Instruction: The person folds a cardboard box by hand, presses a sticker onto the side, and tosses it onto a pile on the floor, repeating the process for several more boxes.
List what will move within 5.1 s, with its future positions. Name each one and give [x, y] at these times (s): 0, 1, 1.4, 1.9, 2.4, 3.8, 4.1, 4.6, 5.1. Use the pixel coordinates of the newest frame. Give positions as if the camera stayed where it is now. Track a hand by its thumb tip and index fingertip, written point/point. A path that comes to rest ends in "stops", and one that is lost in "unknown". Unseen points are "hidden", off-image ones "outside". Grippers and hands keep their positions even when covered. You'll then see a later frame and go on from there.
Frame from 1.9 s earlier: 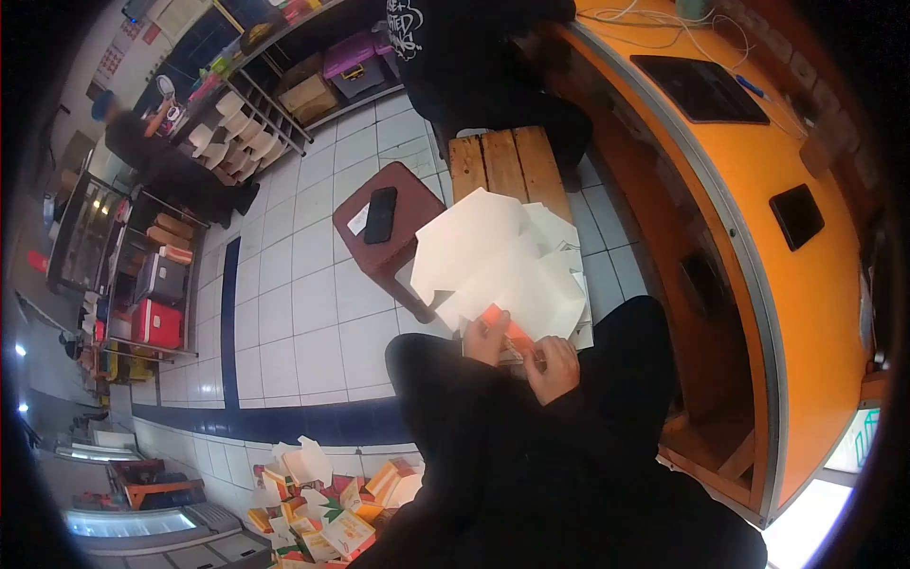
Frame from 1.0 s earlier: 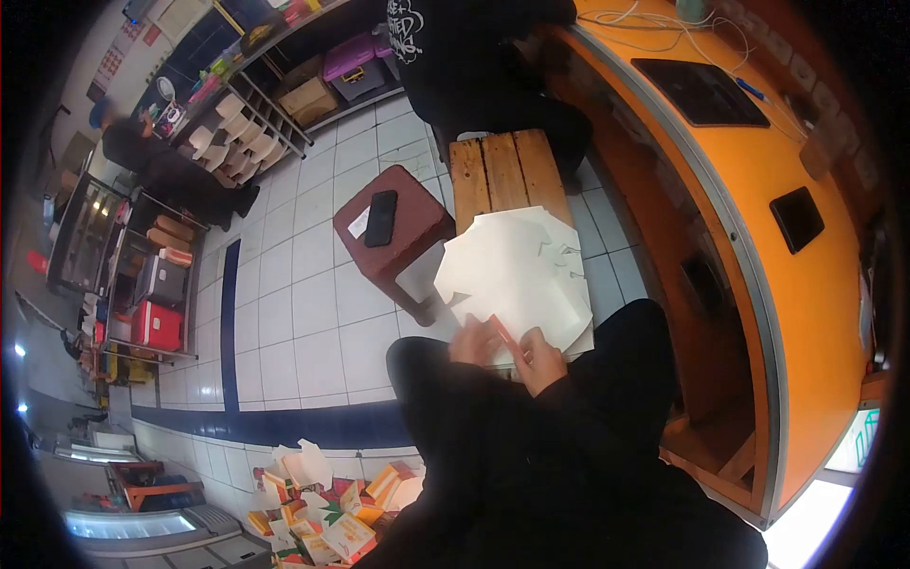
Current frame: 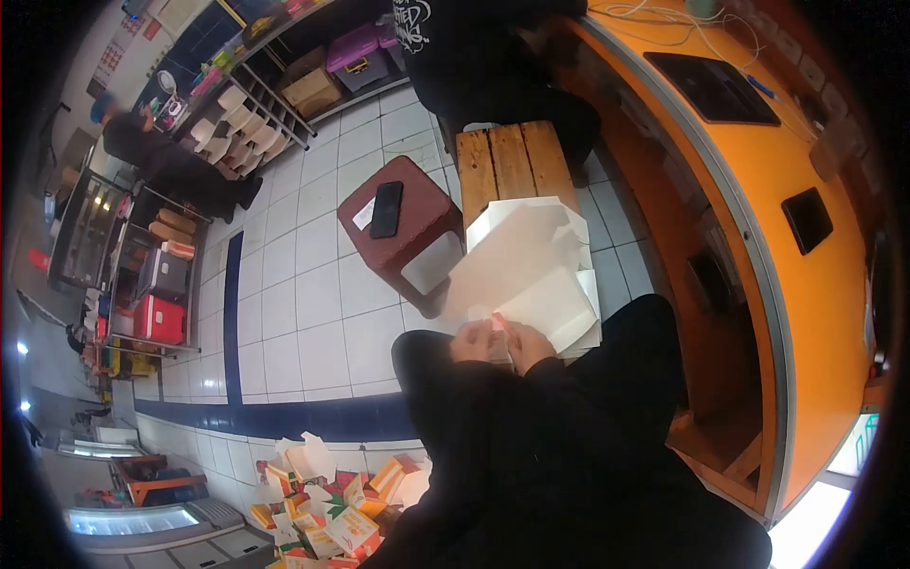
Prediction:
white and orange cardboard food box: [520, 287] [527, 300] [511, 303] [511, 301] [508, 308] hidden hidden hidden hidden
white and orange cardboard food box: [500, 213] [500, 213] [500, 213] [500, 213] [500, 213] [507, 292] [577, 265] [623, 257] [626, 259]
left hand: [486, 320]/[485, 322] [489, 322]/[479, 320] [568, 310]/[556, 310] [545, 296]/[551, 307] [497, 370]/[488, 354] [484, 321]/[459, 311] [483, 332]/[461, 315] [481, 331]/[460, 307] [484, 328]/[464, 304]
right hand: [511, 337]/[507, 319] [585, 258]/[595, 248] [559, 271]/[569, 277] [549, 286]/[557, 287] [564, 342]/[562, 326] [589, 313]/[601, 291] [567, 325]/[587, 297] [549, 325]/[566, 296] [548, 323]/[563, 296]

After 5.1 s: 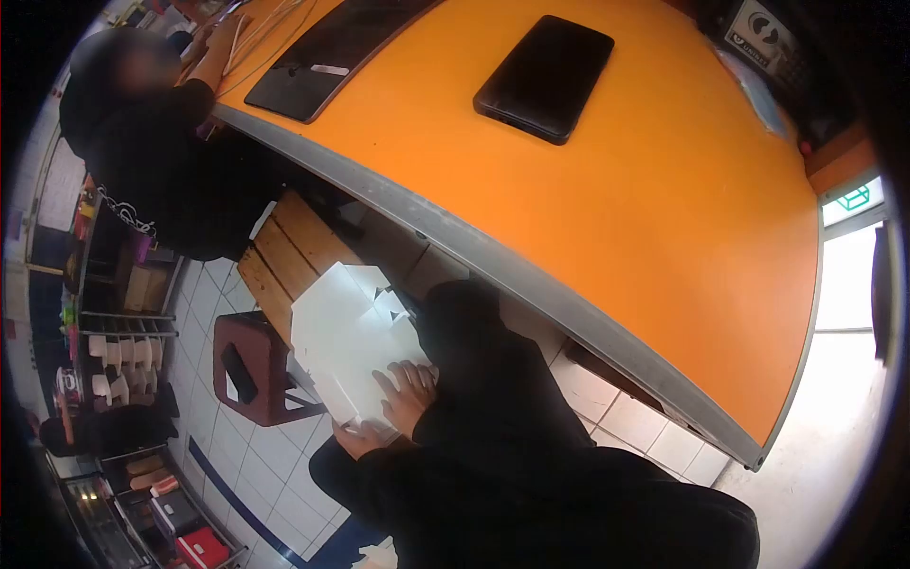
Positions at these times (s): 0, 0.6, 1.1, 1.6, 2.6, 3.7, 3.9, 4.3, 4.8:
white and orange cardboard food box: [358, 341] [360, 340] [357, 345] [348, 367] [342, 363] [342, 363] [336, 395] [324, 407] [322, 397]
left hand: [362, 420]/[333, 413] [361, 409]/[340, 408] [361, 403]/[342, 407] [367, 419]/[353, 411] [374, 361]/[377, 356] [315, 426]/[312, 419] [339, 423]/[351, 412] [346, 406]/[352, 407] [341, 406]/[352, 400]
right hand: [387, 396]/[378, 368] [409, 359]/[406, 330] [425, 346]/[427, 315] [410, 357]/[409, 335] [424, 369]/[426, 352] [412, 355]/[414, 346] [404, 366]/[403, 356] [381, 435]/[364, 424] [388, 428]/[390, 427]

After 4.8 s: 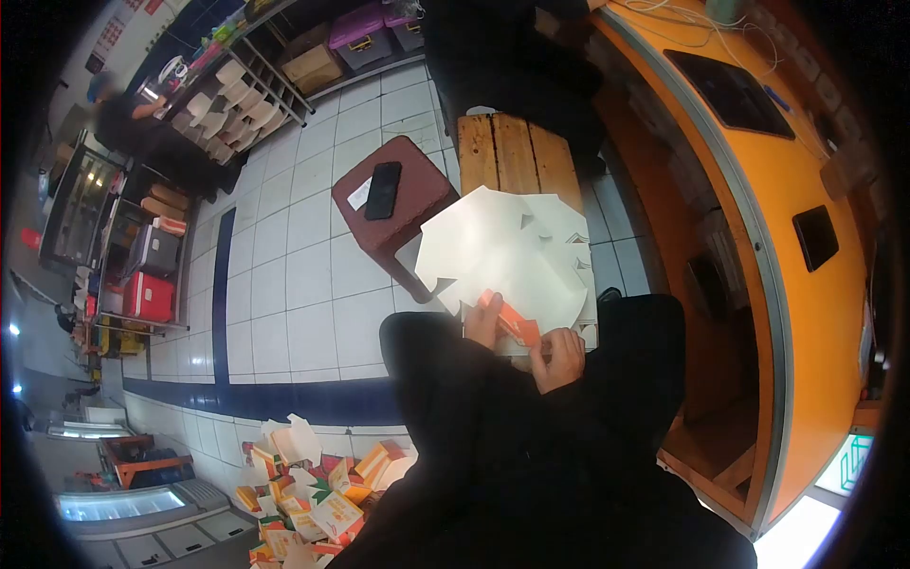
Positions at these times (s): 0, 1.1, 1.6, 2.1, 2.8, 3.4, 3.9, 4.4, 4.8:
white and orange cardboard food box: [500, 270] [513, 272] [524, 284] [543, 294] [530, 305] [513, 309] [521, 311] [207, 440] hidden
left hand: [495, 292]/[502, 295] [463, 287]/[477, 294] [478, 299]/[477, 300] [503, 312]/[495, 312] [544, 314]/[528, 307] [555, 298]/[553, 303] [493, 370]/[489, 354] [249, 469]/[250, 474] [319, 456]/[294, 457]
right hand: [539, 340]/[546, 341] [509, 341]/[516, 331] [507, 334]/[513, 329] [504, 326]/[503, 308] [588, 280]/[592, 284] [565, 300]/[572, 299] [563, 345]/[572, 341] [563, 323]/[564, 287] [577, 307]/[593, 283]

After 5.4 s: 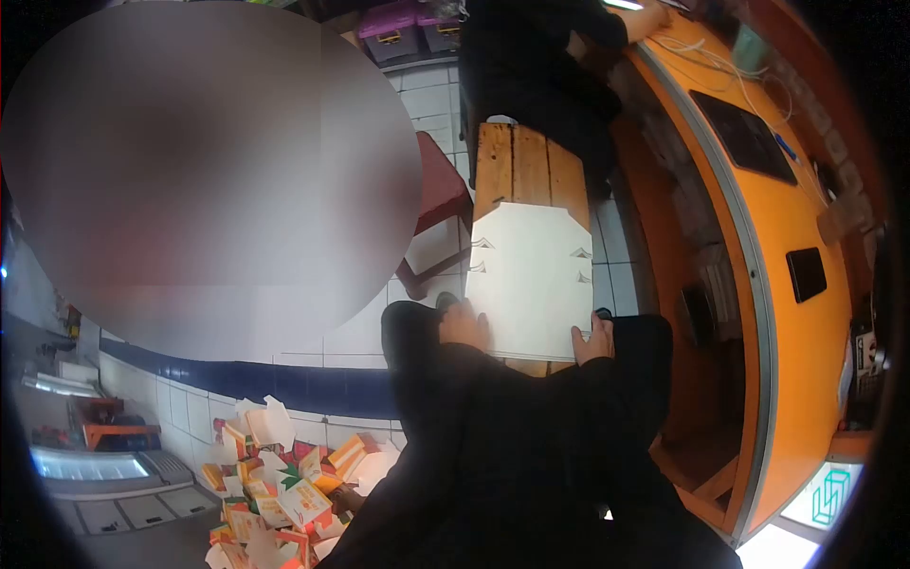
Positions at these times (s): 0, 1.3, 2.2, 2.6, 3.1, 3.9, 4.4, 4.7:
white and orange cardboard food box: [530, 282] [546, 273] [560, 270] [568, 268] [566, 274] [527, 284] [508, 268] [516, 259]
left hand: [482, 313]/[466, 300] [523, 336]/[518, 301] [571, 289]/[570, 288] [577, 316]/[575, 306] [540, 303]/[541, 282] [508, 311]/[508, 311] [504, 298]/[500, 295] [516, 304]/[511, 297]
right hand: [577, 325]/[597, 309] [563, 330]/[570, 304] [584, 329]/[593, 317] [582, 329]/[585, 322] [587, 321]/[590, 317] [587, 322]/[589, 312] [524, 369]/[525, 358] [536, 338]/[543, 338]

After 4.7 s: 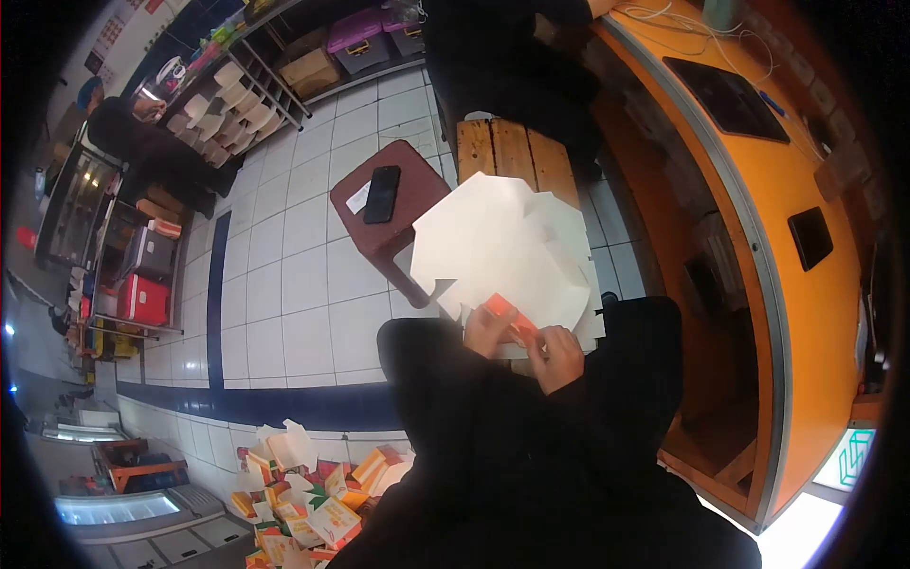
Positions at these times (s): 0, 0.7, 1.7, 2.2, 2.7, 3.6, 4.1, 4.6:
white and orange cardboard food box: [498, 265] [518, 277] [544, 300] [537, 305] [531, 293] [522, 307] [518, 296] [546, 295]
left hand: [511, 306]/[506, 298] [466, 287]/[468, 291] [499, 314]/[484, 330] [552, 324]/[528, 328] [556, 296]/[555, 305] [487, 359]/[486, 349] [487, 345]/[485, 343] [496, 343]/[491, 340]
right hand: [535, 338]/[542, 338] [513, 340]/[515, 330] [596, 275]/[609, 268] [579, 272]/[583, 278] [566, 289]/[572, 294] [562, 349]/[567, 343] [561, 341]/[566, 332] [503, 486]/[498, 470]

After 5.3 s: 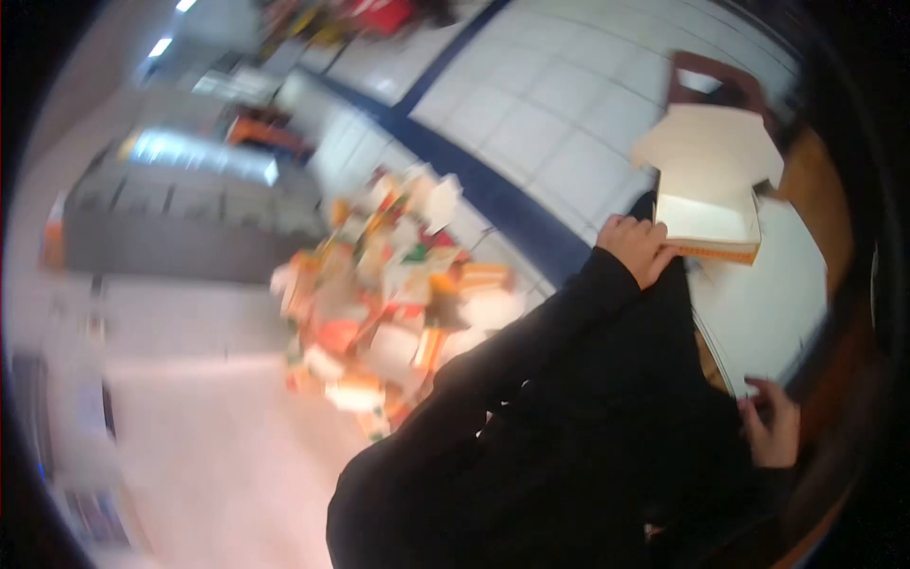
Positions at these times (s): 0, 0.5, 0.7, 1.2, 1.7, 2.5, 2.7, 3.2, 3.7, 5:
white and orange cardboard food box: [708, 192] [251, 335] hidden hidden hidden hidden hidden hidden hidden hidden
left hand: [662, 247]/[647, 242] [411, 271]/[388, 262] [620, 222]/[613, 200] [728, 278]/[718, 242] [726, 277]/[722, 244] [724, 280]/[722, 243] [724, 279]/[719, 245] [722, 280]/[722, 245] [718, 272]/[724, 253] [728, 273]/[723, 247]
right hand: [744, 399]/[749, 383] [759, 351]/[770, 338] [772, 360]/[793, 364] [768, 361]/[775, 369] [759, 366]/[770, 372] stops

